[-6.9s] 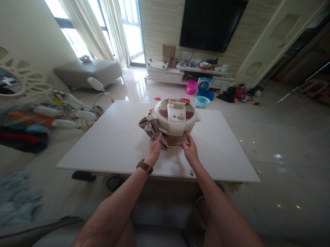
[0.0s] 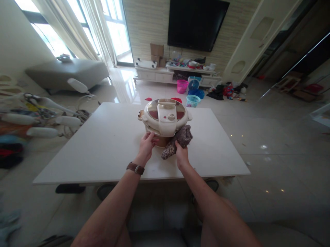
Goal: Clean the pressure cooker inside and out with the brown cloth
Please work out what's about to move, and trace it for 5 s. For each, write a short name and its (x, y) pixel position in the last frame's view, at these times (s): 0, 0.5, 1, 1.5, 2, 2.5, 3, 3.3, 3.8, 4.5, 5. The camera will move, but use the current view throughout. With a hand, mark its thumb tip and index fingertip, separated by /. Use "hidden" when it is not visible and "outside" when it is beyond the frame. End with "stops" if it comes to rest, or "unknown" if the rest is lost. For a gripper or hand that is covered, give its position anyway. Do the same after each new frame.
brown patterned cloth: (178, 141) (179, 141) (179, 141) (179, 141) (179, 141) (170, 146) (182, 143) (173, 147) (177, 145) (175, 147) (175, 147)
right hand: (175, 140)/(175, 140) (176, 140)/(175, 140) (175, 140)/(175, 140) (175, 140)/(176, 140) (175, 140)/(176, 140) (163, 147)/(164, 147) (180, 141)/(180, 140) (173, 145)/(173, 144) stops

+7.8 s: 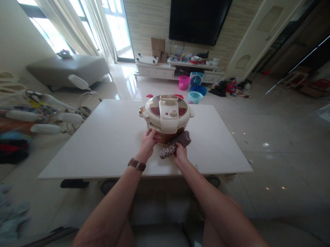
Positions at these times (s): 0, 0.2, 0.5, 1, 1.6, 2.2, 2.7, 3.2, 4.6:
brown patterned cloth: (176, 144) (176, 144) (176, 144) (176, 144) (179, 143) (200, 127) (185, 130) stops
right hand: (175, 143)/(177, 142) (175, 143)/(177, 142) (175, 143)/(176, 142) (175, 143)/(176, 142) (177, 142)/(178, 140) (196, 127)/(198, 125) (180, 135)/(180, 134) stops

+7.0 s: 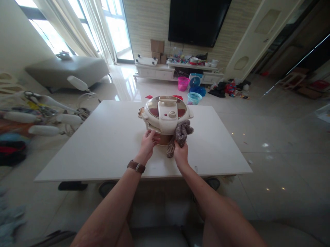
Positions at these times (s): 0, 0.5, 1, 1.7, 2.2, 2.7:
brown patterned cloth: (180, 135) (174, 142) (175, 145) (183, 140) (193, 138) (185, 139)
cream and copper pressure cooker: (166, 119) (166, 119) (166, 119) (166, 119) (165, 120) (155, 126)
left hand: (157, 128)/(155, 133) (157, 128)/(155, 133) (157, 129)/(155, 132) (163, 129)/(165, 133) (161, 132)/(159, 136) (130, 134)/(132, 136)
right hand: (174, 139)/(173, 139) (170, 143)/(170, 143) (178, 141)/(178, 139) (183, 138)/(183, 136) (194, 135)/(195, 134) (186, 133)/(185, 132)

